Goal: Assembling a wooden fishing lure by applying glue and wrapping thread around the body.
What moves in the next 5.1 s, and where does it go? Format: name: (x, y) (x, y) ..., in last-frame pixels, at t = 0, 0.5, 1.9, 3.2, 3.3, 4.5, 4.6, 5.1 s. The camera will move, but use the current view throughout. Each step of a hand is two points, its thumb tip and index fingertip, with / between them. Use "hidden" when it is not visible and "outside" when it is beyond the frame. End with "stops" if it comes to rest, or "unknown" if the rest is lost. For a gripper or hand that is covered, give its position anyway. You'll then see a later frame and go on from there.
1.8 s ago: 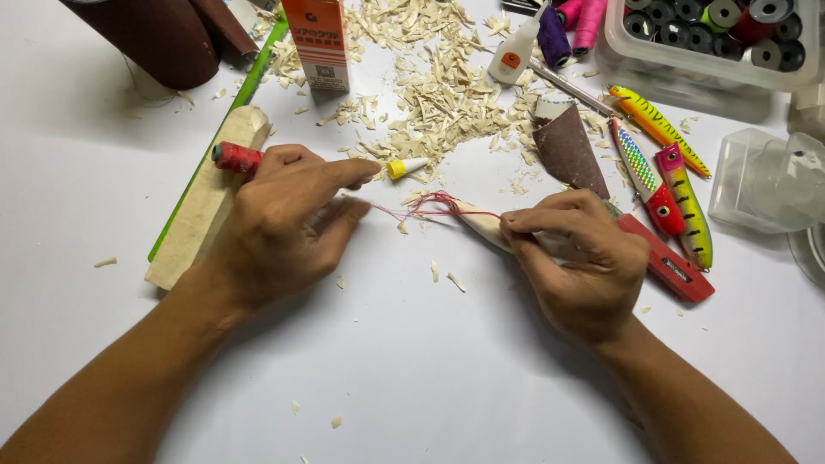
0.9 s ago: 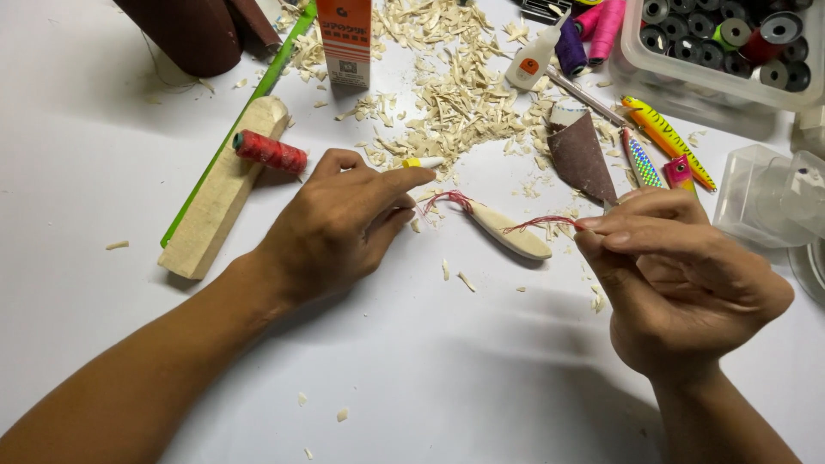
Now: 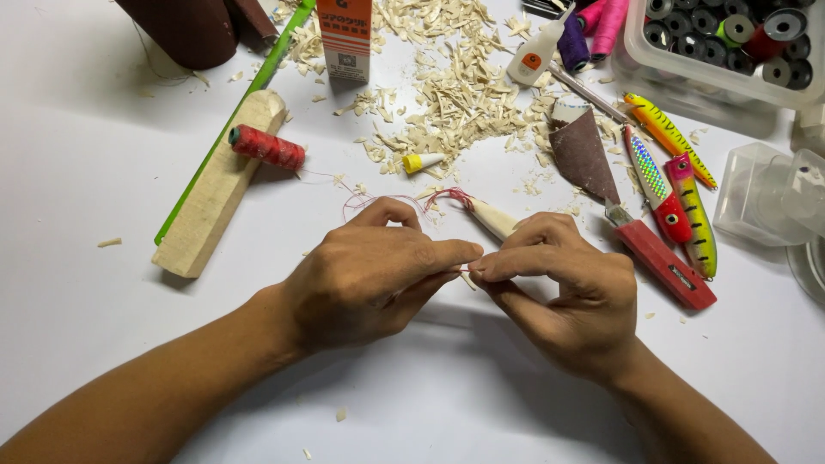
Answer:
small white glue bottle: (535, 55) (535, 55) (535, 55) (535, 55) (535, 55) (535, 48) (542, 54) (585, 190)
short bundle of red thread: (465, 271) (445, 243) (446, 241) (439, 235) (451, 222) (478, 215) stops
left hand: (459, 269)/(471, 258) (439, 236)/(456, 220) (445, 233)/(458, 226) (457, 233)/(457, 224) (468, 224)/(464, 215) (467, 213)/(473, 213) (466, 212)/(474, 212) (467, 206)/(470, 212)
right hand: (476, 275)/(479, 272) (485, 248)/(504, 220) (491, 261)/(457, 239) (498, 254)/(463, 233) (504, 245)/(474, 220) (534, 40)/(559, 48) (552, 43)/(560, 50) (595, 197)/(585, 186)

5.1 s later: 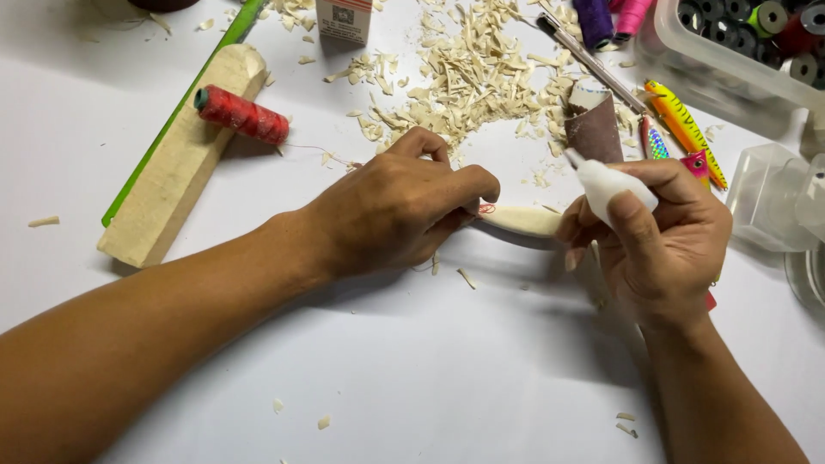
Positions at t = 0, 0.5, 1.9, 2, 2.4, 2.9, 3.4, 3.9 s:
small white glue bottle: (611, 188) (557, 218) (549, 218) (560, 216) (600, 194) (574, 194) (579, 206) (542, 220)
right hand: (619, 196)/(604, 181) (538, 221)/(551, 203) (532, 223)/(543, 210) (543, 220)/(555, 203) (581, 200)/(624, 198) (559, 208)/(587, 179) (561, 215)/(577, 192) (529, 229)/(540, 212)

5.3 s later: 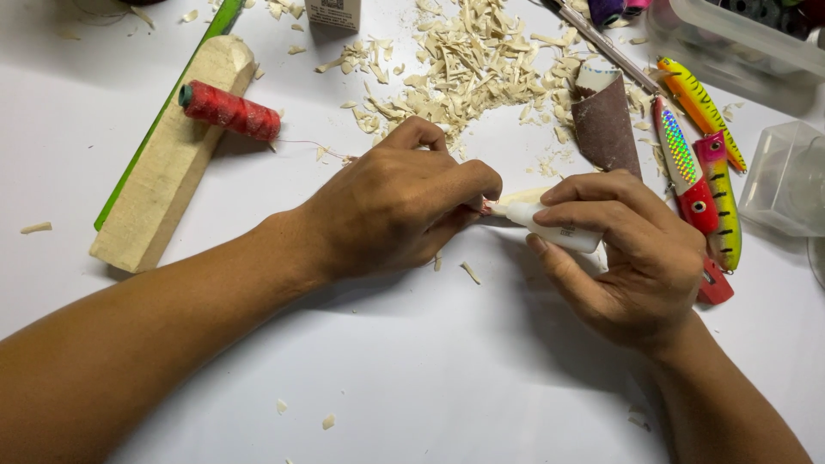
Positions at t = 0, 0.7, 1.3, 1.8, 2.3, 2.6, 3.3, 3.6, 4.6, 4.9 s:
carved wooden lure body: (528, 197) (528, 196) (532, 197) (536, 177) (521, 163) stops
small white glue bottle: (549, 223) (552, 223) (552, 232) (548, 242) (617, 192) (604, 176) (582, 118) (573, 117) (570, 130) (570, 130)
short bundle of red thread: (487, 205) (487, 206) (488, 210) (488, 213) (487, 217) (466, 213) (501, 177) (494, 173) (535, 251) (522, 257)
left hand: (484, 198)/(480, 200) (479, 195)/(480, 204) (480, 195)/(484, 205) (488, 207)/(479, 207) (489, 199)/(495, 210) (490, 199)/(496, 197) (492, 175)/(478, 177) (490, 175)/(470, 180) (536, 269)/(499, 205) (531, 247)/(478, 165)
right hand: (536, 228)/(544, 214) (539, 227)/(549, 212) (533, 230)/(540, 221) (531, 238)/(534, 232) (600, 195)/(637, 185) (592, 183)/(662, 172) (574, 125)/(691, 28) (561, 130)/(636, 51) (503, 310)/(583, 205) (503, 291)/(572, 208)

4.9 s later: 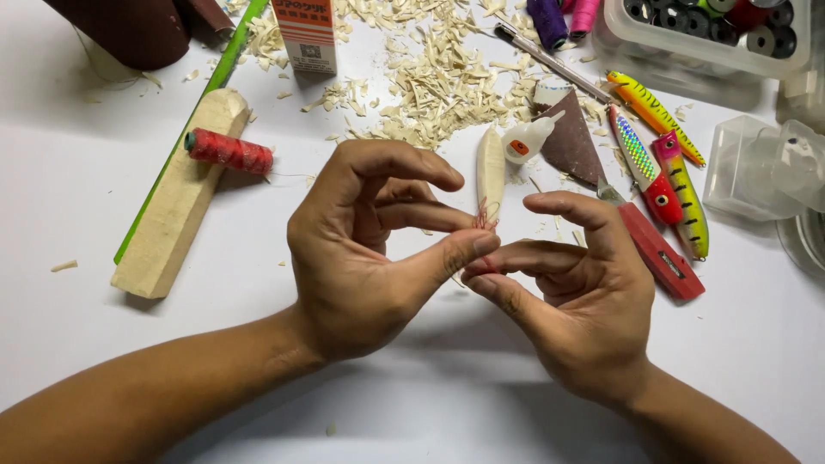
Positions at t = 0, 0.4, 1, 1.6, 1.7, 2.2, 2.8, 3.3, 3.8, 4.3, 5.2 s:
short bundle of red thread: (486, 251) (482, 246) (529, 233) (527, 285) (529, 269) (514, 250) (514, 278) (513, 262) (505, 260) (504, 253) (481, 261)
left hand: (490, 240)/(432, 173) (483, 228)/(421, 164) (414, 147)/(361, 106) (500, 296)/(510, 288) (489, 280)/(501, 275) (463, 247)/(480, 235) (505, 302)/(529, 243) (476, 249)/(491, 241) (493, 251)/(474, 214) (490, 238)/(441, 172) (479, 212)/(432, 193)
right hand: (478, 287)/(530, 207) (489, 284)/(533, 223) (555, 268)/(610, 207) (551, 303)/(602, 274) (563, 286)/(614, 257) (559, 266)/(605, 252) (542, 309)/(598, 302) (554, 284)/(606, 277) (528, 283)/(572, 284) (520, 277)/(566, 281) (477, 298)/(520, 303)

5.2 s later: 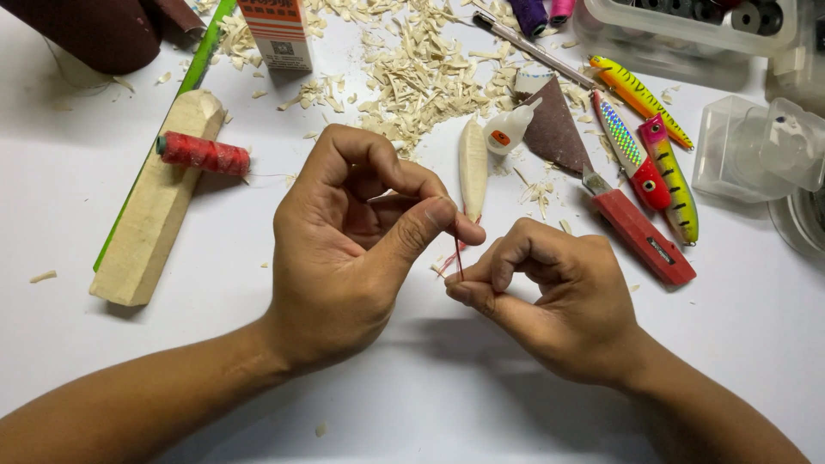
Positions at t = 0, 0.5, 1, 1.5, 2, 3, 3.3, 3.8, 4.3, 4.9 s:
short bundle of red thread: (458, 255) (490, 233) (489, 240) (489, 239) (457, 284) (481, 285) (474, 274) hidden hidden (454, 218)
left hand: (449, 206)/(400, 188) (437, 216)/(457, 202) (409, 224)/(406, 254) (466, 243)/(451, 246) (474, 265)/(457, 243) (462, 324)/(463, 313) (455, 312)/(463, 305) (473, 276)/(486, 269) (467, 308)/(480, 296) (437, 222)/(431, 212)
right hand: (459, 293)/(502, 296) (537, 258)/(595, 257) (544, 252)/(602, 251) (530, 259)/(580, 257) (461, 304)/(512, 307) (476, 295)/(482, 279) (477, 285)/(478, 281) (490, 263)/(491, 267) (492, 260)/(493, 267) (517, 203)/(475, 183)

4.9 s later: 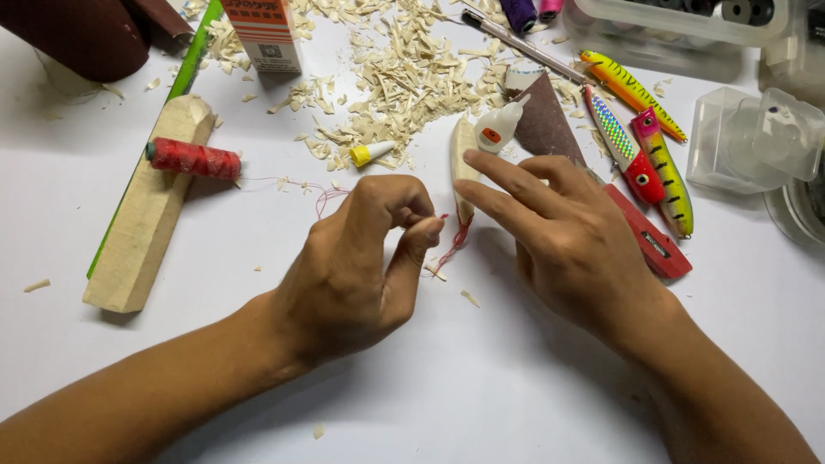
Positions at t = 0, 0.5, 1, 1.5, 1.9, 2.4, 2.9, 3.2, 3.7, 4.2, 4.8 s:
carved wooden lure body: (463, 168) (479, 183) (470, 195) (476, 196) (473, 183) (463, 205) stops
short bundle of red thread: (442, 218) (425, 201) (411, 188) (413, 186) (411, 182) (427, 204) (426, 201) (422, 201) (425, 202) (424, 202) (427, 210)
left hand: (425, 221)/(418, 212) (412, 205)/(396, 198) (403, 190)/(393, 187) (398, 189)/(391, 188) (397, 185)/(388, 180) (416, 203)/(425, 197) (415, 195)/(417, 197) (410, 192)/(420, 185) (410, 192)/(415, 195) (401, 190)/(409, 208) (416, 199)/(420, 212)
right hand: (507, 200)/(464, 182) (463, 221)/(432, 200) (468, 200)/(464, 179) (481, 201)/(479, 182) (481, 188)/(484, 168) (481, 208)/(472, 196) (479, 211)/(467, 188) (480, 210)/(468, 194) (472, 226)/(466, 220) (477, 228)/(478, 234) (466, 231)/(459, 210)

